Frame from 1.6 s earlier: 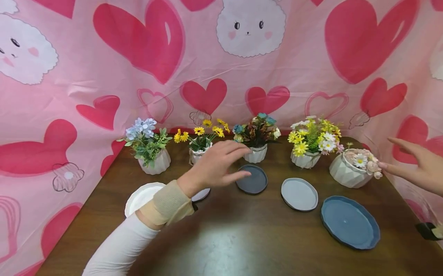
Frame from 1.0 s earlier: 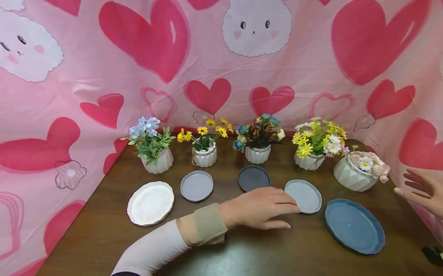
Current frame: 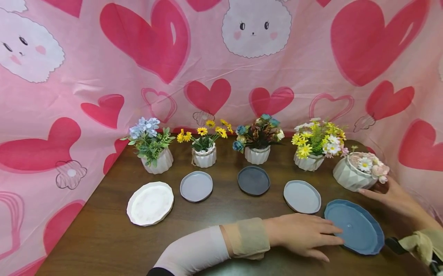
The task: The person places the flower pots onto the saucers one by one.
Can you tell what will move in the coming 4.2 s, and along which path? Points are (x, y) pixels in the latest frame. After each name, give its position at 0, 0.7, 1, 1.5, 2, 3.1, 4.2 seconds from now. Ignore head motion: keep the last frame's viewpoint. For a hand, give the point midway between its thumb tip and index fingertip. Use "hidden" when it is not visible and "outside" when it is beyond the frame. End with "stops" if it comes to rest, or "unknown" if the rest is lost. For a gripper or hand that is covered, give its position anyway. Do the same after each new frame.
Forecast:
large blue saucer: (354, 227) (353, 227) (351, 227) (342, 232) (335, 237) (330, 238) (330, 239)
left hand: (340, 256) (343, 258) (338, 258) (323, 258) (314, 261) (307, 263) (308, 264)
right hand: (367, 176) (362, 170) stops

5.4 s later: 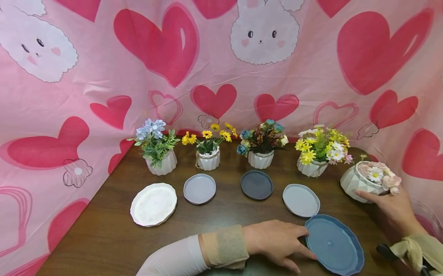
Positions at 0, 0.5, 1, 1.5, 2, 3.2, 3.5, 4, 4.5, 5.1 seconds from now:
white faceted pot with pink flowers: (365, 182) (365, 182) (365, 183) (368, 185) (368, 186) (364, 191) (364, 192) (367, 198) (370, 204) (368, 210)
right hand: (369, 178) (369, 179) (370, 181) (373, 184) (374, 185) (369, 193) (370, 193) (374, 200) (377, 207) (377, 211)

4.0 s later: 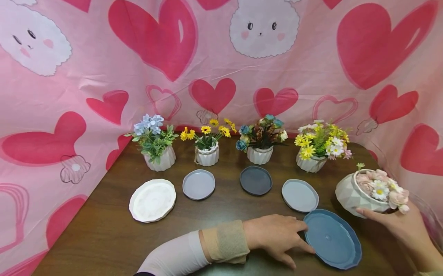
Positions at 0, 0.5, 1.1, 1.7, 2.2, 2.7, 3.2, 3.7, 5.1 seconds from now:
white faceted pot with pink flowers: (366, 193) (369, 200) (367, 205) (366, 209) (363, 211) (361, 213) (359, 214) (355, 216) (349, 226)
right hand: (372, 196) (375, 203) (375, 206) (373, 212) (375, 216) (372, 218) (370, 219) (366, 221) (357, 235)

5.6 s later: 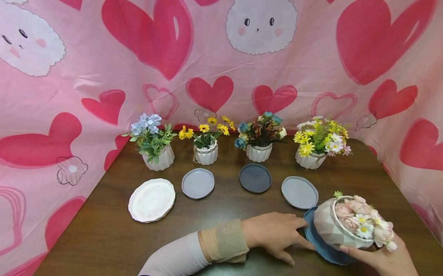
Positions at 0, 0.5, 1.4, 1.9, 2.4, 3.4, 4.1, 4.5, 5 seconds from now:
white faceted pot with pink flowers: (348, 222) (346, 224) (344, 226) (341, 226) (339, 227) stops
right hand: (357, 231) (356, 233) (354, 235) (352, 235) (351, 235) stops

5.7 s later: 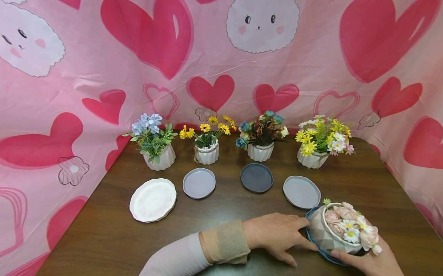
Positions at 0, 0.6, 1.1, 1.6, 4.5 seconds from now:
large blue saucer: (334, 237) (333, 237) (333, 237) (333, 237) (358, 219)
white faceted pot with pink flowers: (339, 228) (339, 228) (340, 229) (340, 229) (364, 212)
left hand: (310, 264) (310, 263) (310, 263) (310, 262) (343, 245)

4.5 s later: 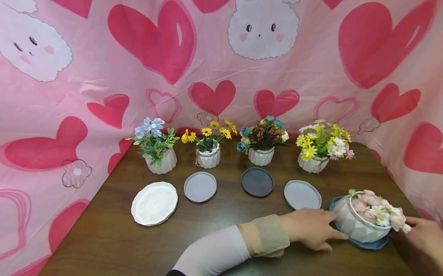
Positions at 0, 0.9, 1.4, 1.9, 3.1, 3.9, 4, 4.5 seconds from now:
large blue saucer: (359, 223) (365, 217) stops
white faceted pot with pink flowers: (365, 216) (371, 211) stops
light gray saucer: (302, 196) (302, 196) (302, 196) (303, 197) (287, 208) (273, 223) (271, 224) (268, 226)
left hand: (344, 250) (351, 243) (343, 236) (309, 225) (273, 232) (255, 241) (253, 242) (250, 242)

